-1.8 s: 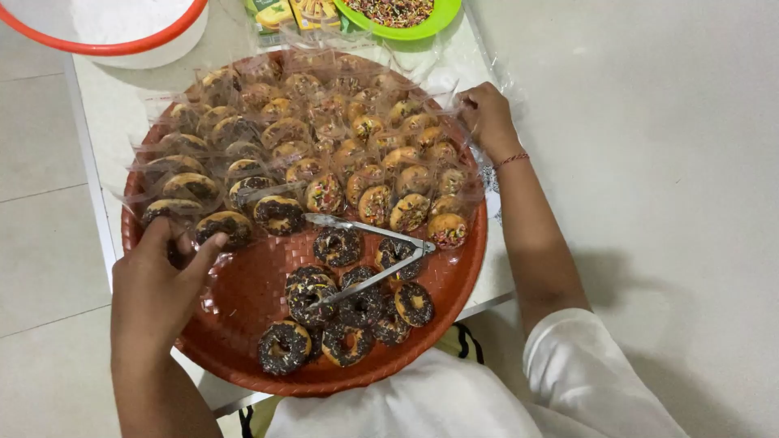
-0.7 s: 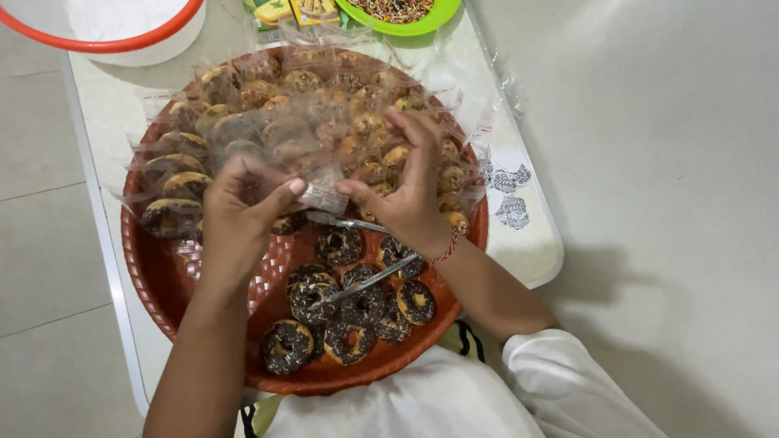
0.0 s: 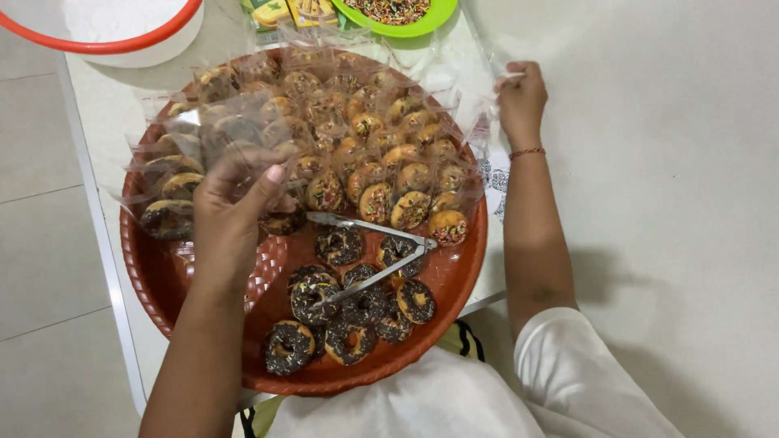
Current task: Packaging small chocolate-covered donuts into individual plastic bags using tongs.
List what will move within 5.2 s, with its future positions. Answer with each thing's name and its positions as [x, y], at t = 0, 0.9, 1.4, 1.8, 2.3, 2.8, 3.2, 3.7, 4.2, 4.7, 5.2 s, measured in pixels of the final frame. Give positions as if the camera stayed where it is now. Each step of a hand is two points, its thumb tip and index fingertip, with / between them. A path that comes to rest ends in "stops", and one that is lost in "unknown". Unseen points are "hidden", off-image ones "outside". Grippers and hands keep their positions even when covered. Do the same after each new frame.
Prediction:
metal tongs: [381, 252] [374, 248] [366, 185] [318, 177] [330, 168] [322, 177] [323, 174] [326, 176] [318, 185] [337, 169] [320, 175]
clear plastic bag: [234, 140] [211, 132] [212, 137] [215, 157] [207, 157] [191, 165] [196, 162] [202, 164] [200, 159] [251, 89] [331, 174]
left hand: [281, 171]/[278, 161] [259, 165]/[250, 161] [266, 168]/[252, 155] [267, 180]/[251, 170] [231, 164]/[245, 152] [215, 157]/[234, 151] [235, 166]/[241, 144] [254, 183]/[254, 154] [223, 169]/[239, 141] [290, 206]/[304, 182] [262, 184]/[260, 143]
right hand: [503, 73]/[505, 61] [398, 283]/[380, 220] [388, 206]/[377, 175] [347, 203]/[342, 167] [349, 190]/[344, 158] [349, 200]/[342, 165] [350, 202]/[345, 167] [352, 203]/[341, 170] [345, 207]/[333, 178] [358, 198]/[345, 165] [346, 199]/[339, 167]

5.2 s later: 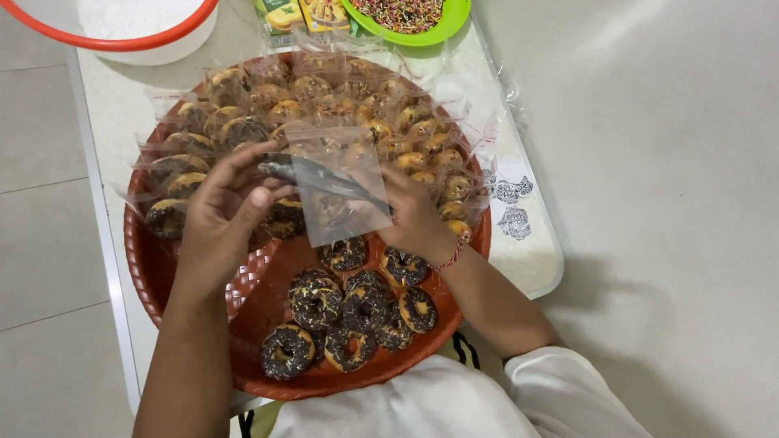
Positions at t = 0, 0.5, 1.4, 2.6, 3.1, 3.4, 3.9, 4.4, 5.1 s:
metal tongs: [329, 181] [321, 185] [343, 157] [342, 117] [343, 127] [357, 114] [339, 138] [343, 135] [416, 158]
clear plastic bag: [338, 180] [264, 182] [306, 206] [311, 166] [281, 153] [282, 150] [236, 149] [228, 159] [258, 156]
left hand: [271, 188]/[269, 147] [239, 173]/[193, 139] [311, 208]/[296, 158] [300, 168]/[298, 160] [264, 149]/[264, 144] [273, 141]/[274, 133] [234, 156]/[227, 147] [212, 164]/[214, 146] [241, 168]/[232, 151]
right hand: [352, 205]/[346, 173] [353, 203]/[348, 173] [358, 200]/[350, 178] [384, 194]/[349, 138] [356, 157]/[354, 128] [369, 149]/[361, 127] [354, 165]/[351, 132] [351, 164]/[352, 121] [432, 181]/[445, 139]

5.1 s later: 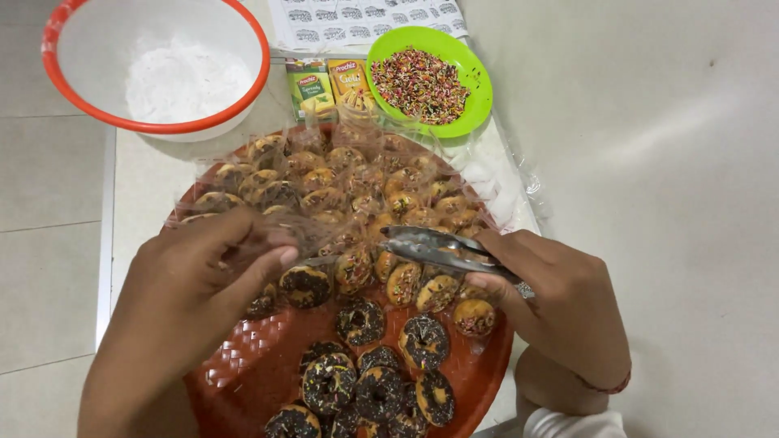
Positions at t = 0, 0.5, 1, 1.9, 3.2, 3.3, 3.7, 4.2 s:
metal tongs: [453, 253] [439, 249] [419, 261] [394, 230] [402, 240] [403, 243] [393, 269] [395, 225]
clear plastic bag: [304, 243] [331, 253] [333, 271] [314, 256] [337, 246] [335, 256] [368, 273] [368, 210]
left hand: [288, 254]/[281, 237] [329, 258]/[326, 246] [344, 257]/[336, 252] [326, 223]/[318, 228] [335, 225]/[336, 216] [341, 235]/[341, 222] [369, 280]/[374, 244] [339, 309]/[292, 138]
right hand: [469, 277]/[480, 237] [453, 269]/[463, 235] [437, 281]/[441, 245] [423, 251]/[419, 210] [423, 258]/[424, 223] [424, 262]/[423, 225] [410, 289]/[399, 237] [411, 279]/[416, 208]

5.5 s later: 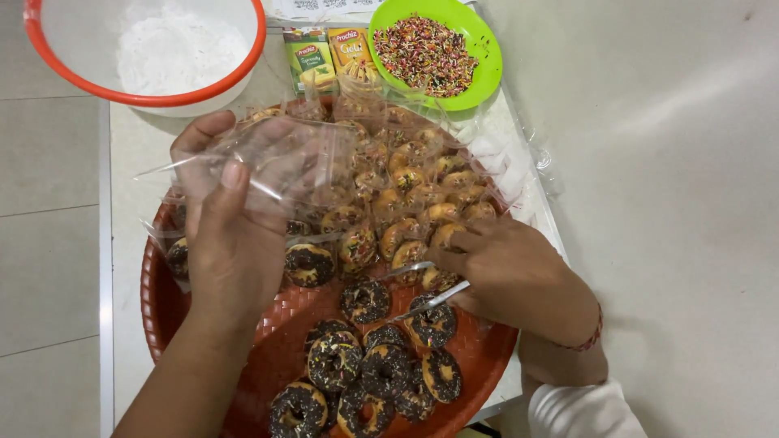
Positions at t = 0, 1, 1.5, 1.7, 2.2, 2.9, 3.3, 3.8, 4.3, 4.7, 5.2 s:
metal tongs: [424, 286] [442, 242] [433, 221] [435, 217] [434, 215] [426, 203] [427, 208] [427, 203] [422, 206] [432, 205] [424, 212]
clear plastic bag: [274, 168] [271, 162] [283, 175] [286, 171] [296, 175] [308, 158] [314, 165] [319, 164] [311, 163] [314, 153] [325, 175]
chocolate-covered donut: [364, 299] [357, 227] [348, 194] [351, 187] [350, 183] [351, 171] [349, 181] [352, 174] [332, 172] [338, 162] [326, 171]
left hand: [244, 165]/[220, 114] [230, 165]/[221, 116] [277, 177]/[226, 110] [280, 182]/[234, 120] [294, 172]/[213, 77] [304, 192]/[233, 106] [305, 196]/[253, 104] [321, 183]/[286, 124] [315, 180]/[262, 116] [298, 166]/[263, 122] [327, 197]/[289, 136]
right hand: [462, 304]/[428, 253] [463, 281]/[469, 208] [447, 262]/[468, 189] [450, 262]/[473, 186] [447, 258]/[470, 184] [437, 248]/[463, 176] [440, 252]/[461, 178] [439, 248]/[466, 176] [437, 254]/[458, 178] [444, 249]/[469, 180] [439, 251]/[458, 183]

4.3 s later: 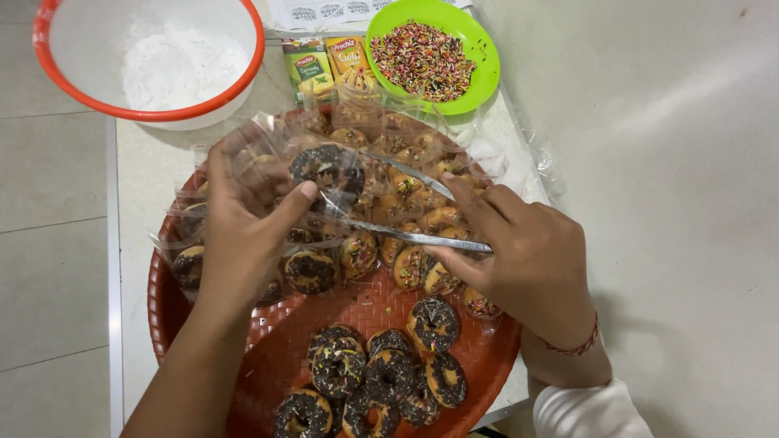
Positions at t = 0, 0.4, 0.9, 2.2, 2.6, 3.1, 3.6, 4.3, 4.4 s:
metal tongs: [416, 207] [426, 205] [419, 212] [424, 222] [416, 236] [401, 271] [424, 249] [409, 291] [398, 294]
clear plastic bag: [307, 168] [310, 159] [321, 178] [338, 197] [341, 220] [331, 270] [189, 303] [185, 289] [187, 290]
chocolate-covered donut: [327, 176] [333, 166] [322, 174] [318, 194] [322, 216] [313, 269] [186, 299] [184, 285] [187, 286]
left hand: [311, 184]/[259, 124] [295, 170]/[260, 130] [323, 200]/[285, 143] [327, 212]/[310, 178] [336, 234]/[328, 202] [316, 298]/[305, 211] [192, 317]/[156, 296] [185, 304]/[141, 285] [186, 303]/[123, 277]
right hand: [432, 254]/[450, 178] [439, 248]/[460, 179] [434, 250]/[449, 182] [449, 259]/[454, 196] [450, 269]/[454, 215] [445, 299]/[429, 246] [458, 281]/[450, 226] [441, 316]/[421, 257] [428, 315]/[409, 264]

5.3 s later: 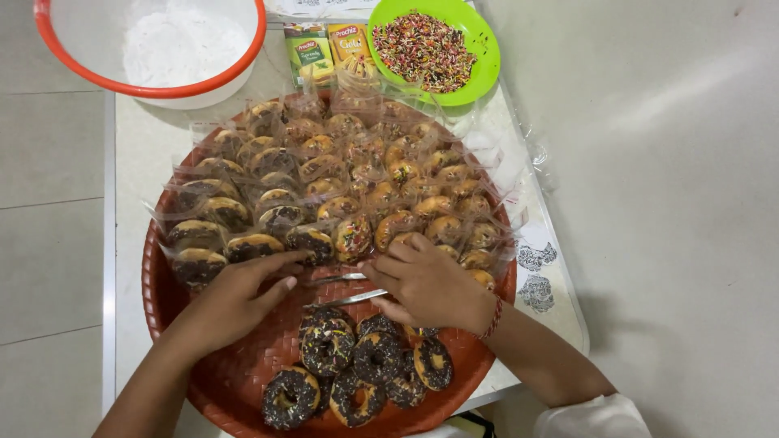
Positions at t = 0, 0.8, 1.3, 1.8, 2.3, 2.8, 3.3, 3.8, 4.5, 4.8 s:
metal tongs: [363, 287] [389, 285] stops
clear plastic bag: hidden hidden [499, 169] [460, 180] [365, 234] [358, 241] [379, 252] [383, 273] [398, 235] [392, 229]
left hand: [298, 284]/[307, 248] [317, 251]/[319, 218] [312, 215]/[314, 204] [349, 253]/[327, 201] [345, 249]/[350, 235] [340, 239]/[340, 226] [372, 276]/[375, 248] [360, 275]/[366, 281] [361, 287]/[369, 222] [343, 246]/[358, 229]
right hand: [375, 303]/[368, 264] [535, 144]/[528, 132] [503, 165]/[499, 154] [505, 187]/[482, 191] [423, 257]/[387, 230] [395, 277]/[398, 248] [406, 251]/[404, 249] [415, 277]/[395, 268] [414, 238]/[415, 234] [411, 245]/[408, 232]

